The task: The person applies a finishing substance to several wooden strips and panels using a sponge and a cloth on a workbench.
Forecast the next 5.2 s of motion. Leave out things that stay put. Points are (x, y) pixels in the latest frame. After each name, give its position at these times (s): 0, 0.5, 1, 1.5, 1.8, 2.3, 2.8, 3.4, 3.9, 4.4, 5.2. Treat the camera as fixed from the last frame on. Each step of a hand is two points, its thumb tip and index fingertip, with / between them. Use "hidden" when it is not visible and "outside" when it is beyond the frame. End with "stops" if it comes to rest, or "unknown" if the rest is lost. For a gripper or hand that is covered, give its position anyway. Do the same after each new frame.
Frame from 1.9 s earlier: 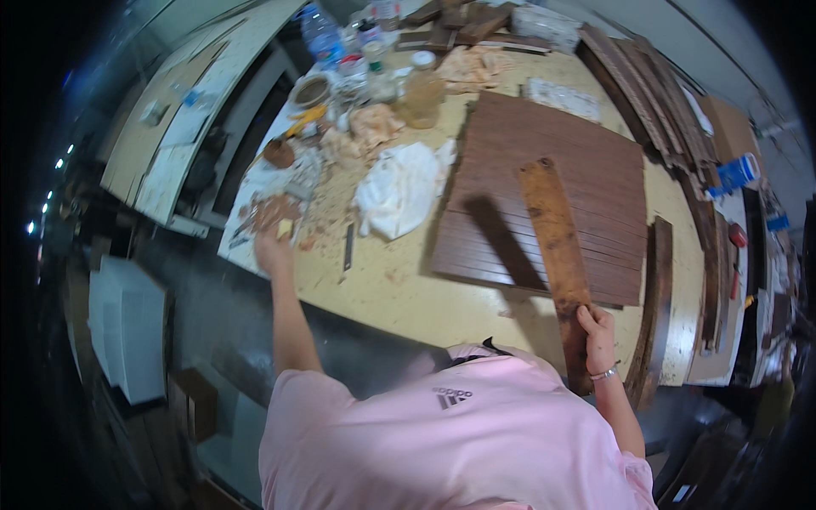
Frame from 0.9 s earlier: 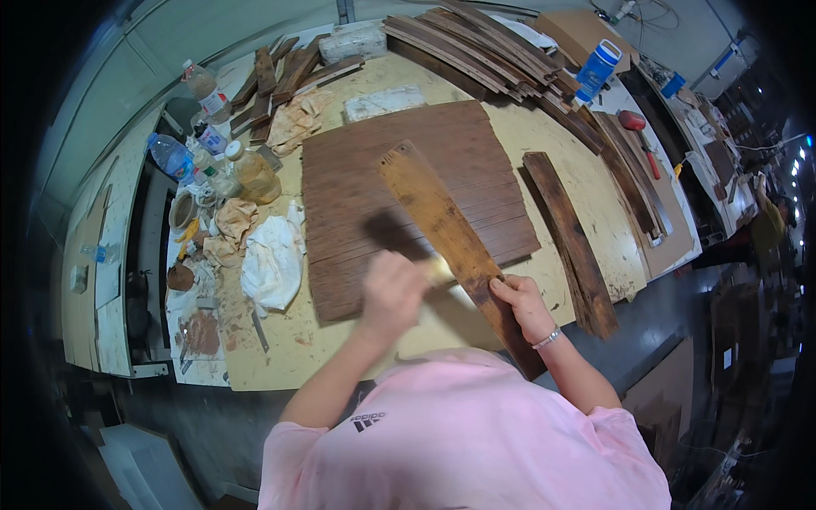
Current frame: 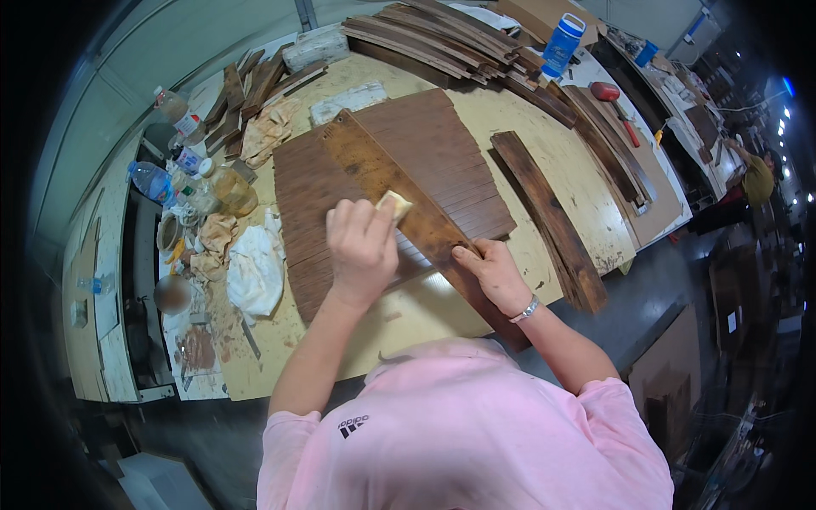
small yellow sponge: (394, 207) (397, 207) (450, 209) (460, 272) (443, 276) (429, 199) (297, 184) (287, 248) (305, 250) (283, 270) (375, 266)
mottled brown wooden strip: (423, 222) (423, 229) (462, 179) (481, 152) (496, 166) (438, 221) (415, 276) (542, 200) (554, 217) stops
mottled brown wooden strip: hidden hidden hidden hidden hidden hidden (410, 277) (410, 277) (415, 282) (389, 283) (415, 263)
left hand: (395, 226)/(401, 206) (397, 229)/(402, 209) (437, 228)/(445, 209) (446, 288)/(456, 277) (435, 294)/(441, 276) (409, 208)/(413, 193) (294, 194)/(291, 185) (289, 254)/(287, 245) (304, 256)/(302, 246) (284, 271)/(284, 254) (361, 276)/(357, 262)
right hand: (454, 250)/(463, 265) (453, 255)/(459, 268) (478, 181)/(464, 196) (494, 130)/(478, 138) (509, 133)/(488, 153) (437, 203)/(430, 242) (444, 285)/(448, 320) (550, 232)/(568, 213) (452, 273)/(451, 265) (463, 297)/(470, 296) (479, 300)/(479, 308)

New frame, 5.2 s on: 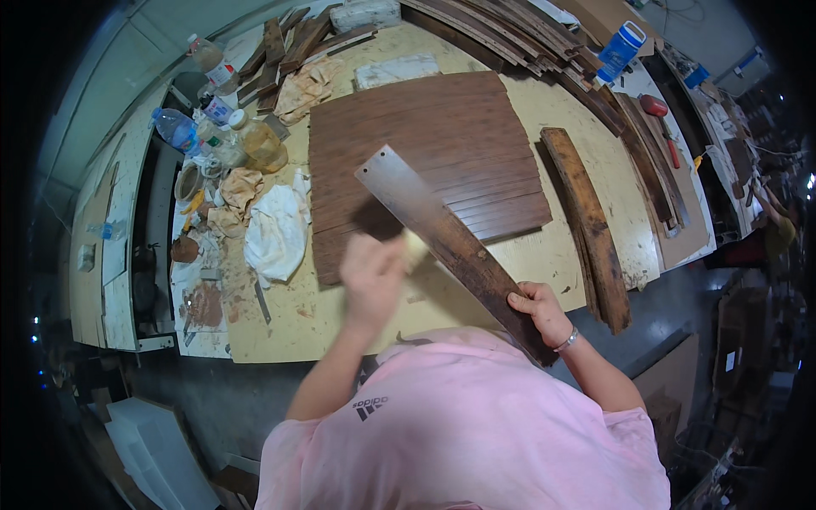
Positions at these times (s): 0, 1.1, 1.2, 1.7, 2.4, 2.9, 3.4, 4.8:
small yellow sponge: (412, 246) (548, 296) (549, 298) (445, 148) (313, 172) (326, 202) (303, 236) (306, 256)
mottled brown wooden strip: (453, 249) (520, 160) (515, 161) (476, 228) (516, 226) (594, 224) (525, 196) (584, 196)
left hand: (394, 254)/(394, 239) (529, 305)/(543, 287) (528, 306)/(543, 288) (431, 156)/(433, 147) (309, 182)/(305, 174) (325, 209)/(324, 200) (305, 246)/(301, 236) (309, 265)/(304, 254)
right hand: (508, 296)/(506, 304) (508, 172)/(503, 187) (500, 175)/(495, 189) (480, 245)/(481, 278) (548, 262)/(527, 285) (613, 249)/(547, 247) (565, 259)/(499, 247) (480, 257)/(482, 249)

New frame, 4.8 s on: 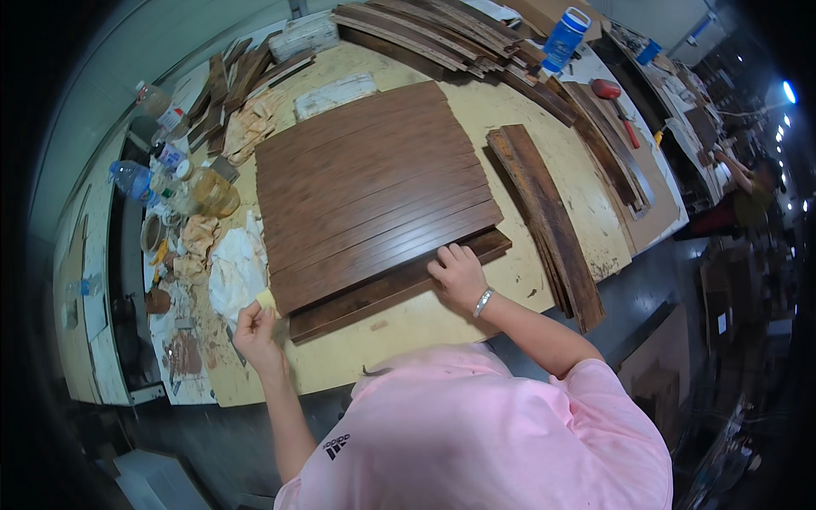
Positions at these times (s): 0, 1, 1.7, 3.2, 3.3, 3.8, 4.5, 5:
small yellow sponge: (265, 300) (193, 374) (344, 331) (234, 195) (260, 204) (416, 204) (398, 220) (221, 257)
mottled brown wooden strip: (398, 288) (389, 286) (305, 179) (407, 237) (466, 198) (552, 209) stops
mottled brown wooden strip: hidden hidden hidden hidden hidden (428, 263) (422, 267) (370, 311)
left hand: (269, 307)/(263, 298) (267, 301)/(271, 303) (376, 310)/(369, 299) (239, 226)/(233, 218) (254, 235)/(248, 226) (304, 197)/(296, 187) (296, 230)/(286, 223) (236, 286)/(227, 278)
right hand: (437, 275)/(438, 267) (447, 289)/(468, 292) (326, 189)/(323, 194) (434, 262)/(443, 256) (486, 256)/(505, 224) (475, 245)/(481, 233) (421, 274)/(426, 271) (431, 300)/(441, 301)

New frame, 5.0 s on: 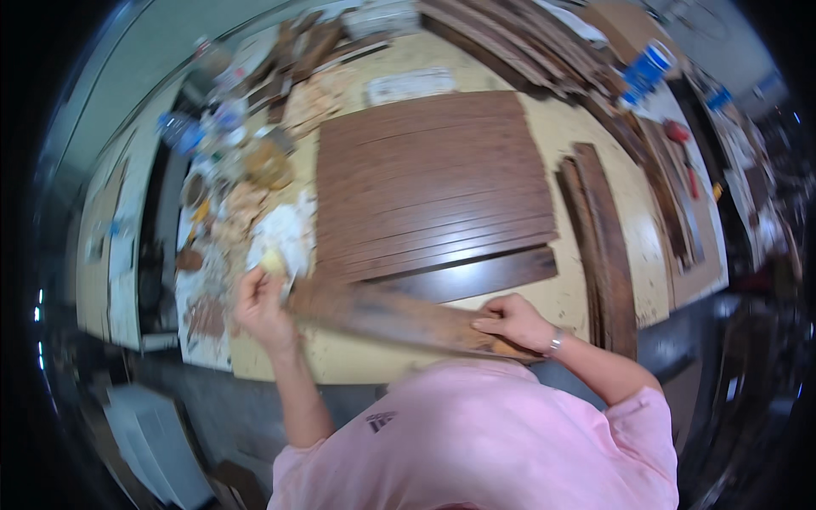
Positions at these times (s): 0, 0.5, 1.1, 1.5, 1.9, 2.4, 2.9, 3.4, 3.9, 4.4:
small yellow sponge: (272, 264) (299, 245) (420, 278) (478, 313) (486, 328) (464, 240) (260, 214) (233, 305) stops
stained white cloth: (283, 235) (283, 235) (283, 235) (283, 235) (283, 235) (283, 235) (283, 235) (275, 258) (359, 155) (477, 261)
mottled brown wooden strip: (414, 323) (418, 270) (423, 250) (426, 203) (458, 141) (435, 199) (430, 261) (442, 233) (427, 222) (427, 208)
left hand: (277, 275)/(268, 266) (308, 257)/(297, 244) (408, 281)/(406, 268) (459, 302)/(470, 289) (473, 326)/(481, 314) (447, 251)/(455, 229) (269, 227)/(258, 218) (270, 274)/(247, 261) (336, 186)/(331, 145) (477, 266)/(477, 215)
right hand: (477, 320)/(485, 322) (496, 309)/(503, 308) (490, 289)/(497, 288) (470, 234)/(470, 239) (471, 142)/(464, 149) (444, 207)/(433, 219) (483, 291)/(481, 319) (477, 266)/(468, 292) (459, 213)/(418, 247) (470, 250)/(454, 229)

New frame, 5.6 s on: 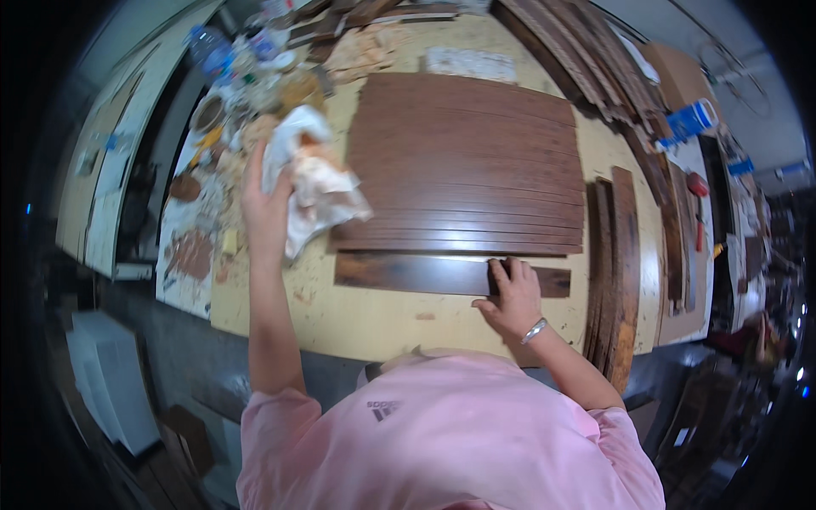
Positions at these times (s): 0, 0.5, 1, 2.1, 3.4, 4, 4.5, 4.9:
small yellow sponge: (229, 241) (229, 241) (229, 237) (434, 178) (478, 275) (459, 251) (453, 250) (455, 265)
mottled brown wooden strip: (449, 275) (436, 299) (477, 238) (480, 223) (548, 152) (543, 149) (548, 149) (537, 142)
left hand: (279, 163)/(268, 144) (234, 274)/(232, 267) (233, 244)/(224, 238) (415, 196)/(418, 177) (459, 278)/(475, 269) (443, 258)/(453, 243) (446, 258)/(451, 240) (443, 271)/(448, 252)
right hand: (481, 301)/(495, 261) (495, 345)/(497, 309) (522, 297)/(489, 277) (505, 271)/(501, 262) (562, 123)/(554, 124) (556, 121)/(547, 122) (561, 127)/(550, 125) (551, 119)/(539, 119)

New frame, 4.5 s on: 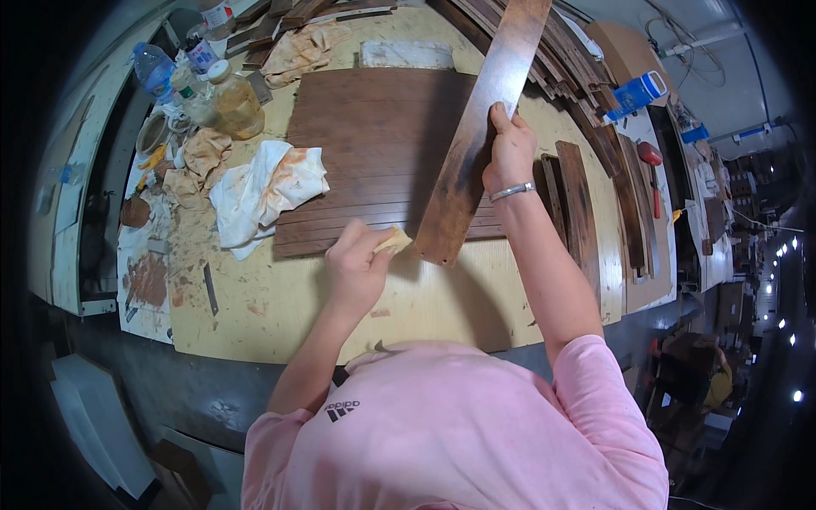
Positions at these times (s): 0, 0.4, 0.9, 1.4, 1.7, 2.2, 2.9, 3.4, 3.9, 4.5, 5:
small yellow sponge: (395, 241) (398, 255) (427, 344) (429, 354) (376, 347) (244, 300) (178, 283) stops
stained white cloth: (265, 191) (265, 191) (265, 191) (265, 191) (265, 191) (265, 191) (271, 187) (335, 127) (411, 293) (332, 133) (314, 175)
mottled brown wooden strip: (485, 127) (472, 122) (378, 184) (324, 201) (306, 246) (356, 315) (417, 267) (495, 199) (528, 166) (513, 218) (594, 253)
left hand: (390, 250)/(393, 231) (388, 264)/(390, 244) (426, 348)/(411, 336) (433, 347)/(424, 350) (393, 333)/(380, 337) (256, 292)/(240, 290) (239, 216)/(221, 194) (276, 133)/(287, 109) (398, 305)/(408, 290) (306, 128)/(310, 130) (287, 166)/(302, 160)
right hand: (496, 105)/(486, 104) (485, 97)/(473, 99) (347, 165)/(347, 186) (325, 227)/(330, 250) (323, 243)/(333, 270) (350, 302)/(372, 331) (471, 280)/(422, 322) (518, 189)/(469, 194) (562, 135)/(509, 140) (535, 268)/(522, 256) (525, 239)/(536, 228)

